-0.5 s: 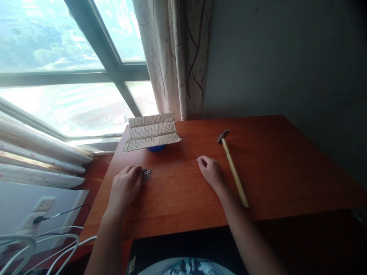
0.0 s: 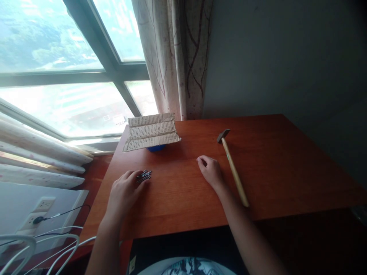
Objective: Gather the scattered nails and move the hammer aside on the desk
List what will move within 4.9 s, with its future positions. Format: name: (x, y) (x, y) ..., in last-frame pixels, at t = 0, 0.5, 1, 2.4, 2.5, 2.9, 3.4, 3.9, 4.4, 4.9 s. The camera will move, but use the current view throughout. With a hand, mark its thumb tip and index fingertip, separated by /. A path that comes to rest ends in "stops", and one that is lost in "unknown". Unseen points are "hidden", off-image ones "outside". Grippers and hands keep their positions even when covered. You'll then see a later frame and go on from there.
left hand: (146, 179)/(143, 173) (145, 178)/(145, 174) (153, 167)/(152, 160) (150, 169)/(148, 162) (151, 170)/(148, 163) (151, 171)/(147, 165) (148, 167)/(145, 161) (168, 167)/(166, 161) (134, 134)/(132, 128) (147, 133)/(140, 126)

